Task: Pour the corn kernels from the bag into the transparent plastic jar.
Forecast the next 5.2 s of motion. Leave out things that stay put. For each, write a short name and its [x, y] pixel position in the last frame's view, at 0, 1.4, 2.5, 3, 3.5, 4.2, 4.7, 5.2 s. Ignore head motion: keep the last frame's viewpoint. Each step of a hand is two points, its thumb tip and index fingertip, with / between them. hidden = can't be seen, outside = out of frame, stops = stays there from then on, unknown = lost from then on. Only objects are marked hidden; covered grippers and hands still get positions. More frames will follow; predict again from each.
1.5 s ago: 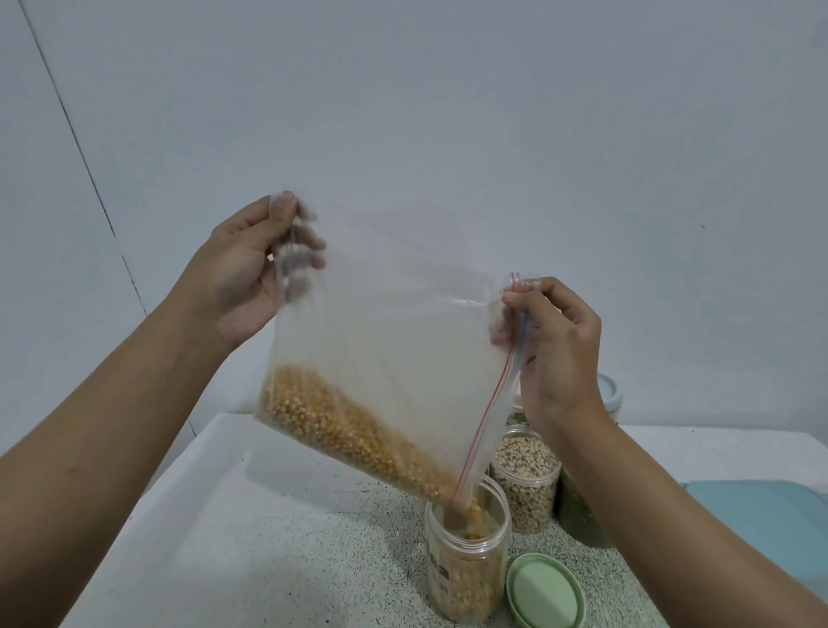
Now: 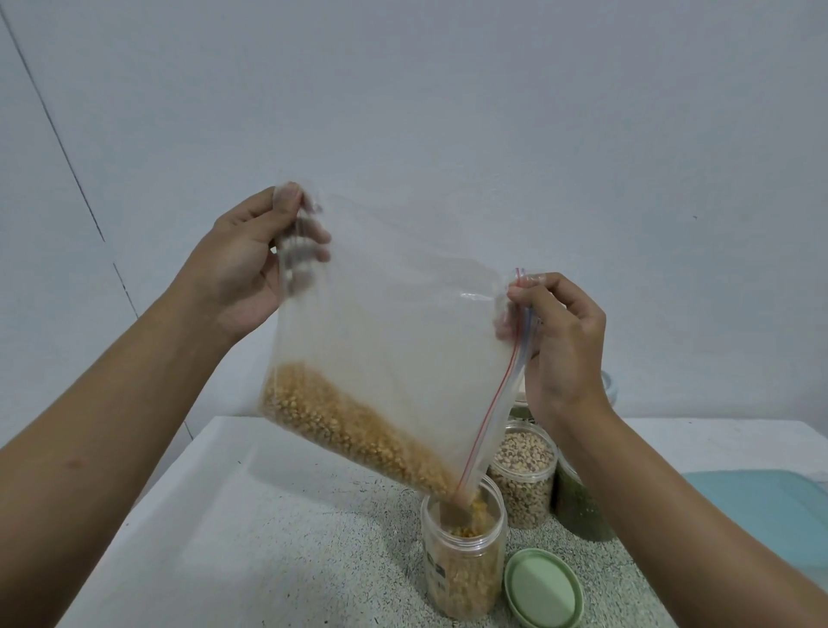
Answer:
clear zip bag with red seal: [392, 347] [385, 342] [375, 342] [378, 344] [384, 345] [386, 344] [391, 347] [397, 350]
left hand: [300, 189]/[319, 212] [294, 180]/[312, 204] [285, 173]/[303, 197] [289, 172]/[309, 197] [299, 177]/[319, 204] [302, 177]/[321, 200] [318, 177]/[335, 201] [319, 183]/[334, 207]
right hand: [505, 294]/[521, 300] [498, 293]/[514, 301] [496, 296]/[513, 305] [499, 298]/[517, 306] [505, 299]/[525, 305] [505, 300]/[524, 307] [518, 302]/[529, 310] [517, 301]/[540, 313]

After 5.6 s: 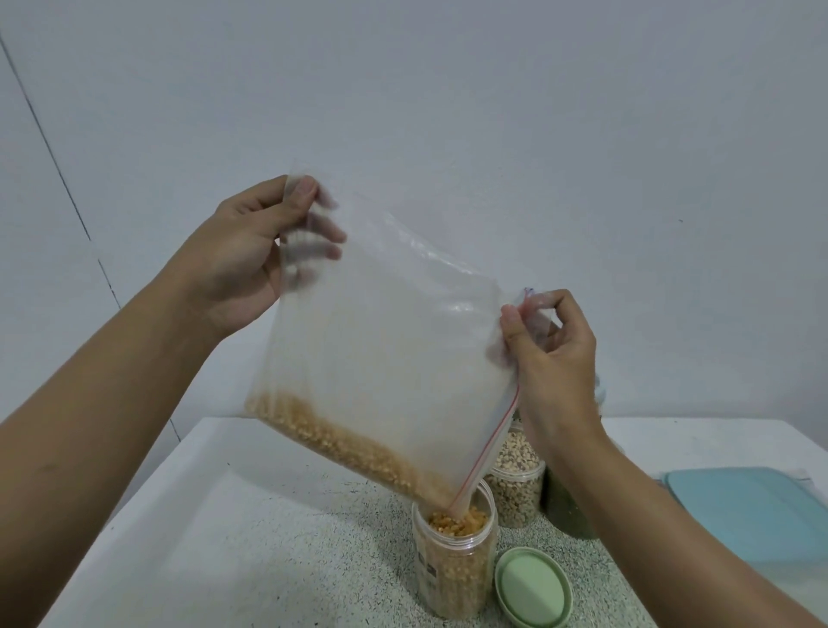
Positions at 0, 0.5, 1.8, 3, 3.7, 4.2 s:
clear zip bag with red seal: [387, 352] [382, 354] [388, 346] [389, 338] [391, 333] [388, 348]
left hand: [317, 181]/[332, 207] [313, 182]/[328, 208] [328, 177]/[341, 200] [326, 163]/[341, 190] [348, 159]/[359, 185] [332, 208]/[360, 215]
right hand: [504, 309]/[523, 321] [500, 311]/[520, 323] [499, 310]/[524, 327] [502, 302]/[523, 315] [495, 312]/[515, 325] [527, 312]/[533, 323]

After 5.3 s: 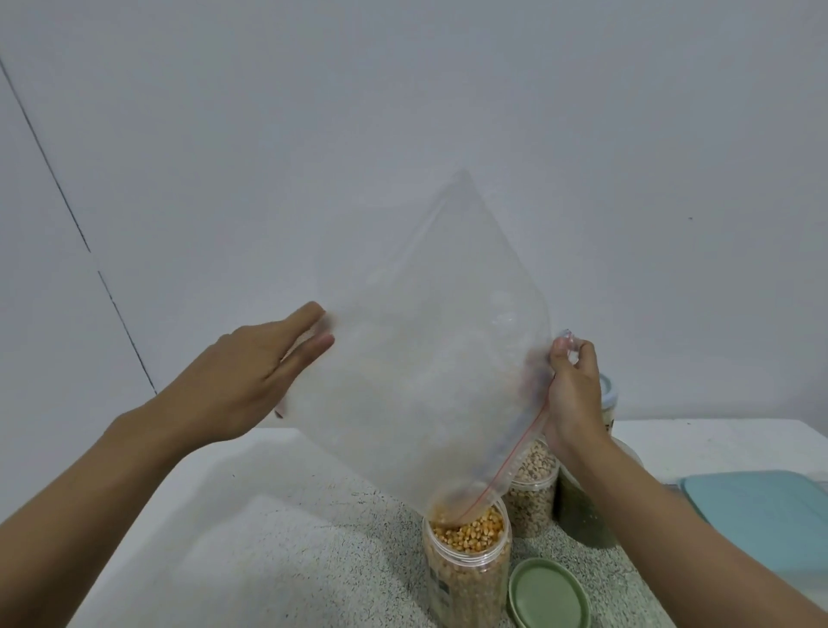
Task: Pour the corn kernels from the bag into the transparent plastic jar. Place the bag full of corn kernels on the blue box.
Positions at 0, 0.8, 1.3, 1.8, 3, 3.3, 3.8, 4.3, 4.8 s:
clear zip bag with red seal: [430, 360] [430, 346] [441, 353] [443, 358] [368, 418] [322, 416] [306, 415] [452, 426] [598, 442]
left hand: [329, 329]/[313, 351] [334, 283]/[302, 310] [350, 277]/[333, 317] [363, 299]/[350, 329] [293, 440]/[284, 456] [300, 357]/[311, 358] [346, 311]/[332, 343] [408, 290]/[417, 311] [495, 336]/[500, 330]
right hand: [559, 334]/[551, 344] [563, 329]/[550, 336] [570, 332]/[557, 342] [576, 330]/[559, 340] [432, 312]/[434, 295] [354, 322]/[351, 304] [365, 347]/[380, 315] [543, 391]/[558, 385] [682, 334]/[660, 321]

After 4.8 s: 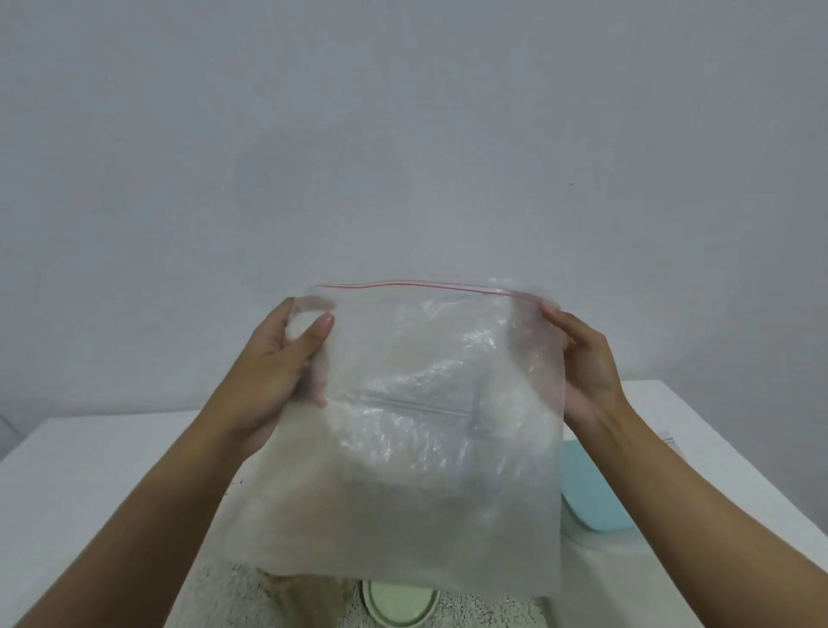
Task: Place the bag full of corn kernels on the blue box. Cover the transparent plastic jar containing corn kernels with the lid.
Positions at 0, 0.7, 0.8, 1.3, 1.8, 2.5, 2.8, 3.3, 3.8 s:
clear zip bag with red seal: [408, 438] [451, 419] [486, 425] [686, 540] [671, 573] [666, 555] [656, 541] [635, 559] [647, 567]
plastic box with blue lid: [602, 487] [602, 487] [602, 487] [602, 487] [602, 487] [632, 474] [661, 374] [653, 433] [626, 480]
left hand: [329, 314]/[338, 306] [397, 308]/[399, 284] [431, 312]/[431, 285] [609, 451]/[616, 418] [549, 502]/[558, 509] [556, 473]/[577, 467] [615, 360]/[590, 387] [589, 414]/[571, 441] [571, 473]/[556, 495]
right hand: [532, 309]/[513, 295] [568, 346]/[545, 341] [586, 349]/[568, 348] [716, 425]/[710, 432] [708, 470]/[710, 463] [700, 451]/[698, 462] [691, 447]/[689, 452] [672, 460]/[673, 464] [686, 451]/[684, 436]

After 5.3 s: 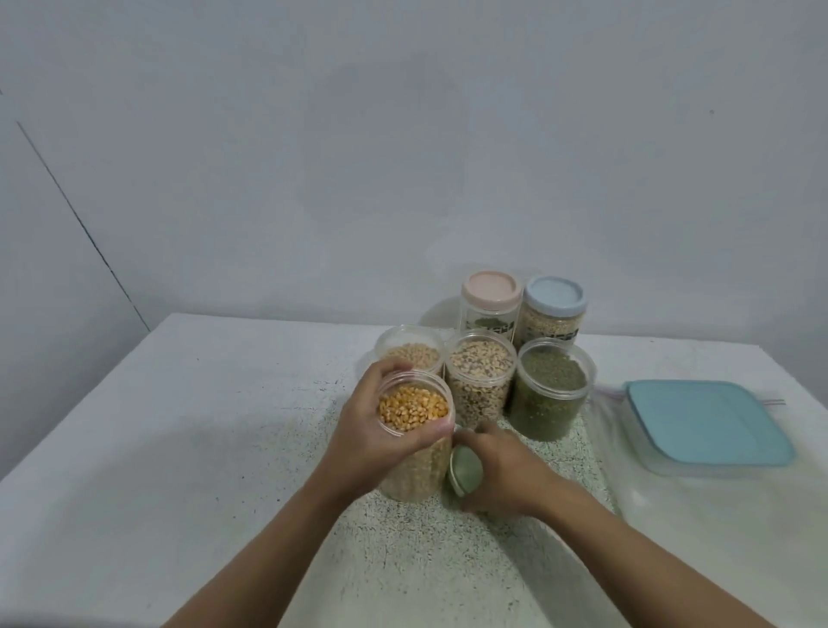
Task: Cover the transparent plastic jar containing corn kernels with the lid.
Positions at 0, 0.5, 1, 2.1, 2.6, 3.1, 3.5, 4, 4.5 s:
round green lid: [466, 471] [437, 356] [393, 397] [396, 402] [401, 403] [403, 405] [404, 405] [400, 404] [397, 406]
left hand: [450, 432]/[416, 370] [439, 440]/[405, 367] [432, 442]/[402, 374] [438, 446]/[403, 376] [437, 449]/[402, 382] [440, 448]/[402, 379] [439, 452]/[403, 379] [436, 462]/[398, 377] [436, 465]/[406, 376]
right hand: [451, 508]/[444, 439] [433, 366]/[478, 345] [387, 429]/[423, 414] [389, 436]/[366, 376] [367, 378]/[444, 376] [388, 350]/[454, 367] [396, 375]/[444, 364] [361, 430]/[370, 383] [354, 417]/[376, 373]

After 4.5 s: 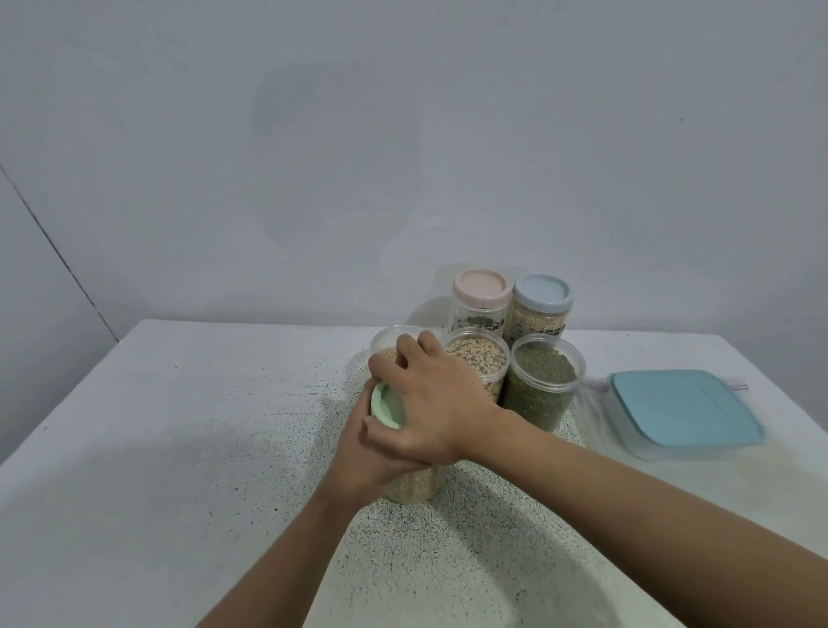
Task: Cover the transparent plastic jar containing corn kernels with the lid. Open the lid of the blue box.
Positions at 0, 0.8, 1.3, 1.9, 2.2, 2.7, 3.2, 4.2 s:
transparent plastic jar for corn: [411, 451] [422, 443] [439, 270] [415, 307] [419, 321] [421, 315] stops
round green lid: [406, 405] [426, 397] [447, 225] [417, 275] [420, 290] stops
plastic box with blue lid: [682, 413] [682, 413] [682, 413] [682, 413] [682, 413] [682, 413] [682, 413] [671, 439]
left hand: [443, 462]/[407, 376] [399, 375]/[425, 378] [407, 197]/[436, 209] [395, 258]/[418, 269] [400, 269]/[417, 281] [422, 256]/[429, 250] [625, 346]/[631, 343] [707, 485]/[634, 411]
right hand: [361, 419]/[380, 374] [405, 444]/[424, 367] [436, 269]/[450, 196] [403, 298]/[419, 240] [406, 311]/[420, 265] [451, 256]/[453, 260] [638, 328]/[642, 338] [644, 418]/[620, 399]

